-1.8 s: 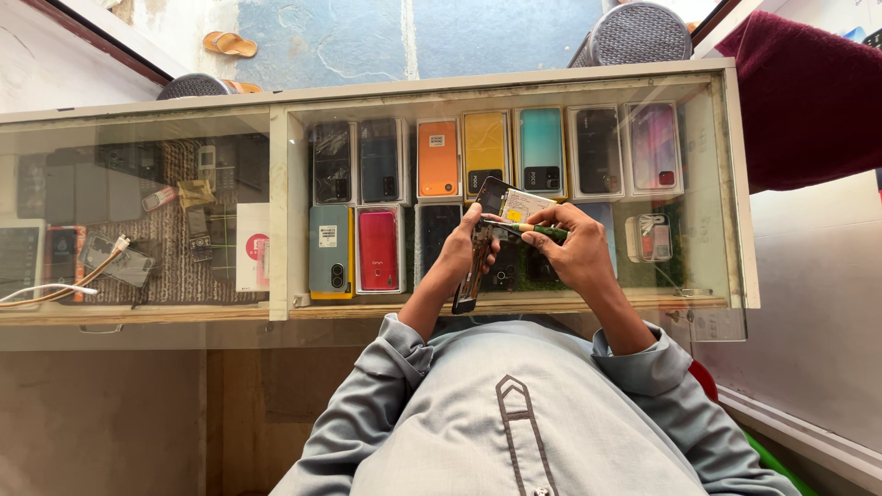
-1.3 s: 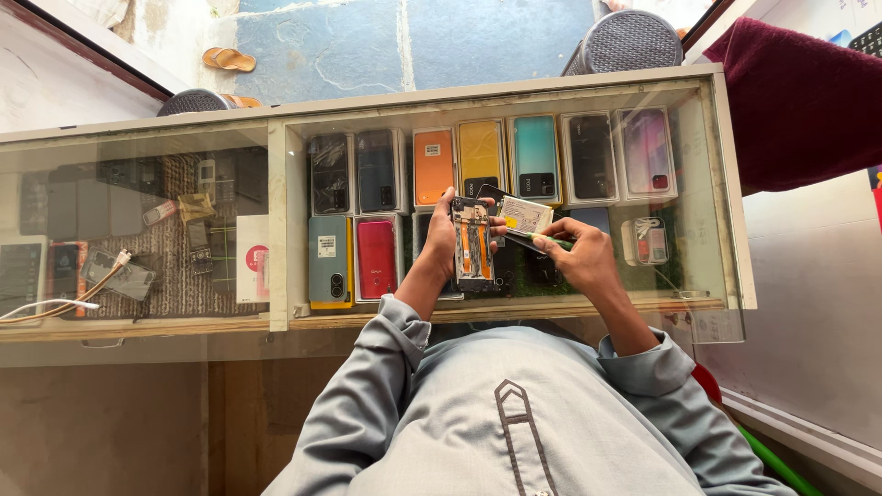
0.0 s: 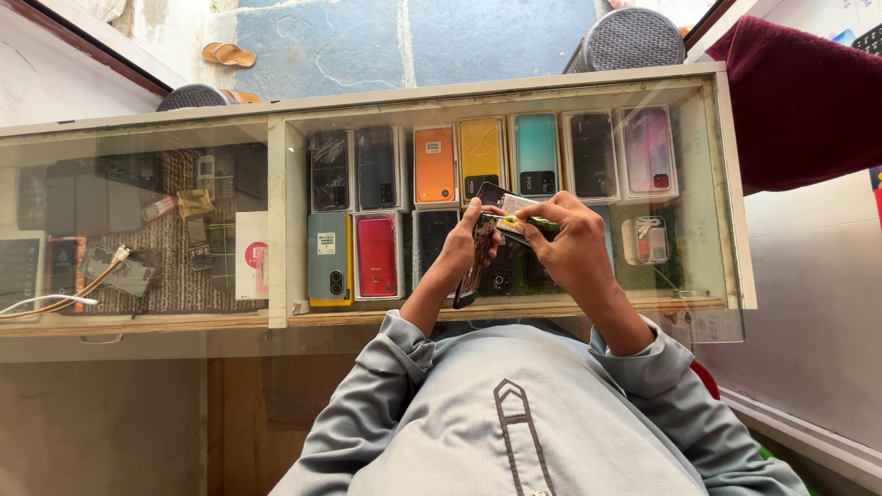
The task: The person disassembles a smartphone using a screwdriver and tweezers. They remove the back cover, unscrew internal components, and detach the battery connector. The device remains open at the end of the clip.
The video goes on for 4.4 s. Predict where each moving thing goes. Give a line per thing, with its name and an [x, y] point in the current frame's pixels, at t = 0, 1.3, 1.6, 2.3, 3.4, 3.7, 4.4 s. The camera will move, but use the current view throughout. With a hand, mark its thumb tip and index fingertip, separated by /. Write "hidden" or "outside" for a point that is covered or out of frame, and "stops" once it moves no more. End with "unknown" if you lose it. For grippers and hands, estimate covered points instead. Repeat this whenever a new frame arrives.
opened smartphone with orange flex cables: [474, 262] [473, 266] [472, 266] [472, 268] [473, 243] [477, 247] [499, 286]
green-handled screwdriver: [526, 220] [528, 223] [527, 225] [527, 228] [550, 239] [588, 233] hidden
left hand: [474, 200]/[504, 218] [473, 207]/[497, 224] [474, 206]/[498, 223] [473, 209]/[497, 226] [440, 189]/[494, 202] [443, 191]/[499, 199] [471, 215]/[526, 234]
right hand: [518, 226]/[519, 214] [525, 227]/[530, 209] [522, 225]/[529, 211] [523, 228]/[526, 219] [547, 239]/[555, 234] [589, 237]/[596, 222] [510, 248]/[510, 224]

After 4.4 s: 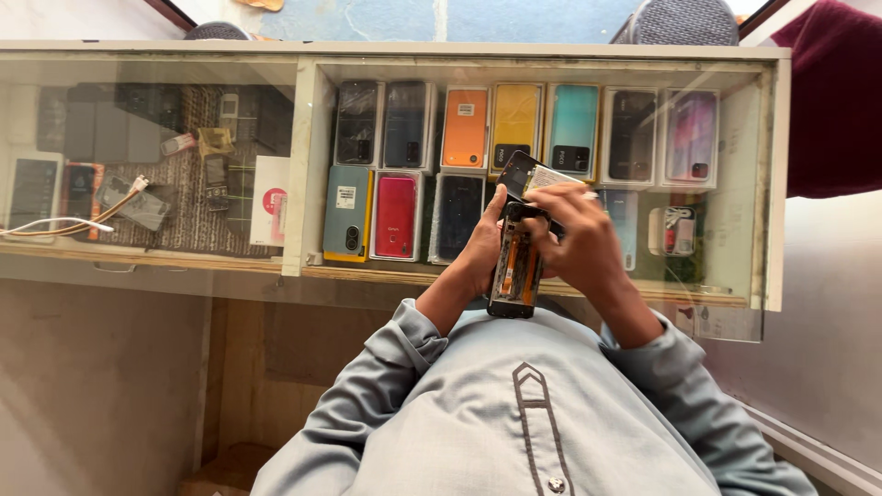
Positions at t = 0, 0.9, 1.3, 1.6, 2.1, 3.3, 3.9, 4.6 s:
left hand: [495, 185]/[550, 212] [505, 198]/[540, 231] [493, 200]/[537, 229] [464, 195]/[537, 207] [463, 197]/[534, 214] [492, 207]/[538, 218] [479, 203]/[534, 216] [487, 203]/[531, 222]
right hand: [534, 223]/[537, 197] [519, 235]/[519, 215] [515, 234]/[516, 224] [565, 198]/[564, 189] [563, 208]/[568, 204] [529, 246]/[539, 237] [508, 249]/[511, 238] [509, 249]/[514, 238]

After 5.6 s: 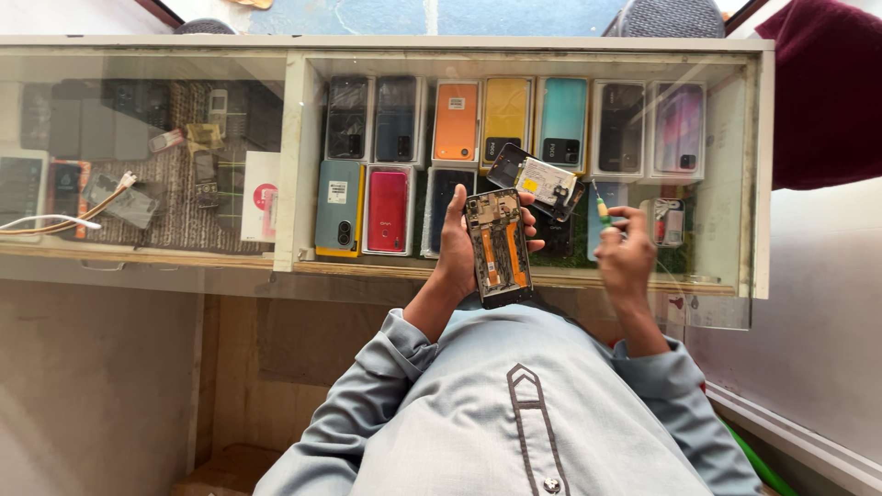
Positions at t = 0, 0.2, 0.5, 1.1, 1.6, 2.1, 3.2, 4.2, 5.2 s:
green-handled screwdriver: [604, 214] [599, 220] [571, 246] [568, 241] [561, 238] [564, 234] stops
left hand: [456, 184]/[527, 195] [455, 184]/[526, 194] [456, 186]/[527, 194] [469, 193]/[530, 197] [481, 196]/[525, 204] [477, 193]/[523, 205] [474, 188]/[521, 204] [461, 179]/[522, 192] [459, 183]/[519, 190]
right hand: [608, 226]/[610, 213] [614, 232]/[605, 221] [564, 248]/[571, 237] [561, 244]/[568, 233] [549, 238]/[557, 230] [552, 234]/[563, 216] [552, 235]/[559, 225] [556, 232]/[564, 225] [561, 228]/[563, 221]

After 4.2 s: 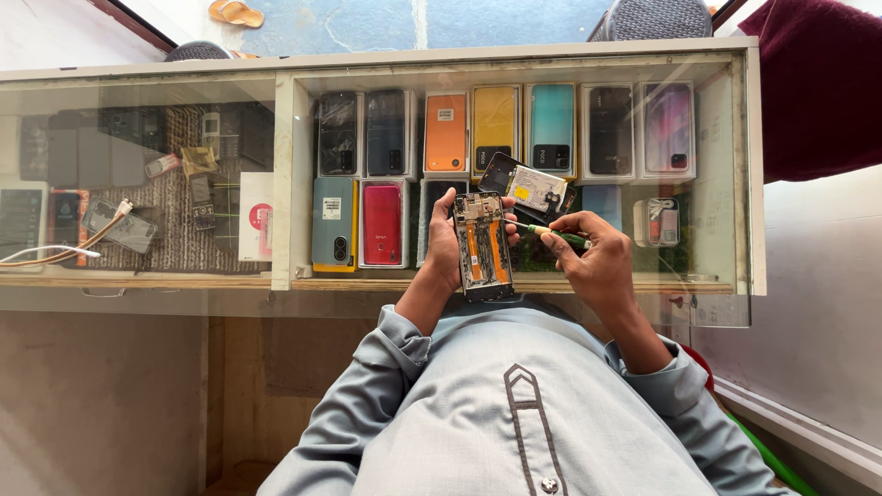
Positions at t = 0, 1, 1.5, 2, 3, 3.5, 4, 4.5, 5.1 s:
opened smartphone with orange flex cables: [484, 247] [486, 247] [501, 253] [502, 258] [469, 256] stops
green-handled screwdriver: [549, 233] [549, 232] [545, 223] [533, 226] [511, 170] [550, 176] [553, 166] [577, 165] [642, 193]
white phone battery with yellow sticker: [536, 189] [536, 189] [536, 189] [536, 189] [531, 185] [529, 184] [533, 184] [541, 175] [601, 197]
left hand: [449, 189]/[510, 198] [448, 192]/[507, 196] [471, 202]/[523, 206] [486, 212]/[524, 211] [427, 209]/[479, 209] stops
right hand: [545, 236]/[553, 228] [550, 231]/[551, 225] [528, 232]/[532, 229] [523, 234]/[527, 221] [509, 177]/[514, 173] [529, 205]/[551, 172] [538, 192]/[561, 178] [552, 175]/[569, 176] [610, 198]/[629, 200]

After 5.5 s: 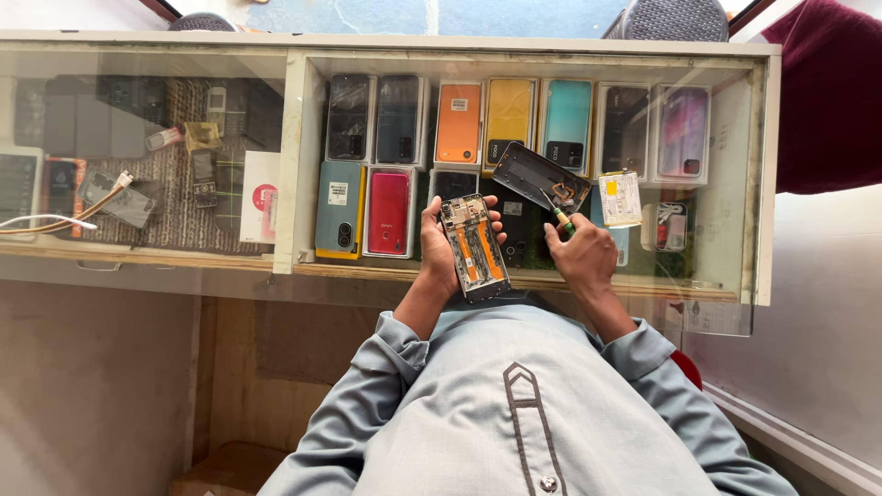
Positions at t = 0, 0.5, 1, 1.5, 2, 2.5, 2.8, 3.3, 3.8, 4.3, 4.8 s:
green-handled screwdriver: [561, 216] [586, 186] [540, 239] [517, 250] [521, 250] [525, 250] [517, 248] [529, 246] stops
left hand: [433, 199]/[491, 197] [436, 200]/[494, 201] [460, 195]/[514, 194] [463, 199]/[511, 197] [469, 200]/[513, 198] [477, 207]/[506, 207] [476, 206]/[506, 207] [479, 204]/[513, 210] stops
right hand: [547, 226]/[562, 231] [569, 181]/[573, 188] [536, 244]/[539, 234] [514, 256]/[518, 243] [519, 252]/[524, 244] [515, 253]/[530, 247] [516, 250]/[530, 248] [517, 249]/[532, 243] [514, 252]/[528, 239] [513, 251]/[531, 245] [519, 244]/[523, 237]

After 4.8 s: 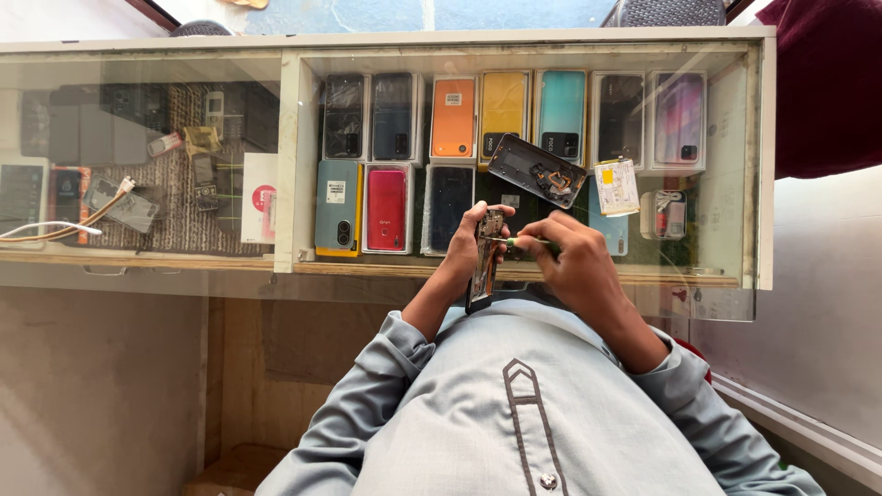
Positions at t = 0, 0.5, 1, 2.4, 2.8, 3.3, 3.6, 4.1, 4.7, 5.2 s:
opened smartphone with orange flex cables: [484, 259] [484, 260] [483, 258] [482, 252] [487, 236] [498, 195] [489, 212] [487, 241] [497, 249] [505, 256]
green-handled screwdriver: [524, 242] [526, 242] [525, 241] [542, 234] [562, 232] [628, 220] [616, 213] [639, 214] [639, 214] hidden
left hand: [477, 202]/[512, 211] [476, 199]/[511, 209] [475, 198]/[510, 208] [460, 194]/[510, 204] [459, 178]/[517, 192] [466, 140]/[516, 150] [453, 158]/[507, 164] [452, 181]/[512, 189] [461, 183]/[526, 193] [468, 181]/[544, 196]
right hand: [517, 241]/[521, 233] [522, 239]/[521, 221] [518, 242]/[522, 223] [533, 243]/[541, 230] [555, 234]/[563, 228] [620, 225]/[629, 208] [606, 224]/[623, 202] [614, 305]/[605, 291] [618, 396]/[623, 394] [588, 261]/[601, 273]

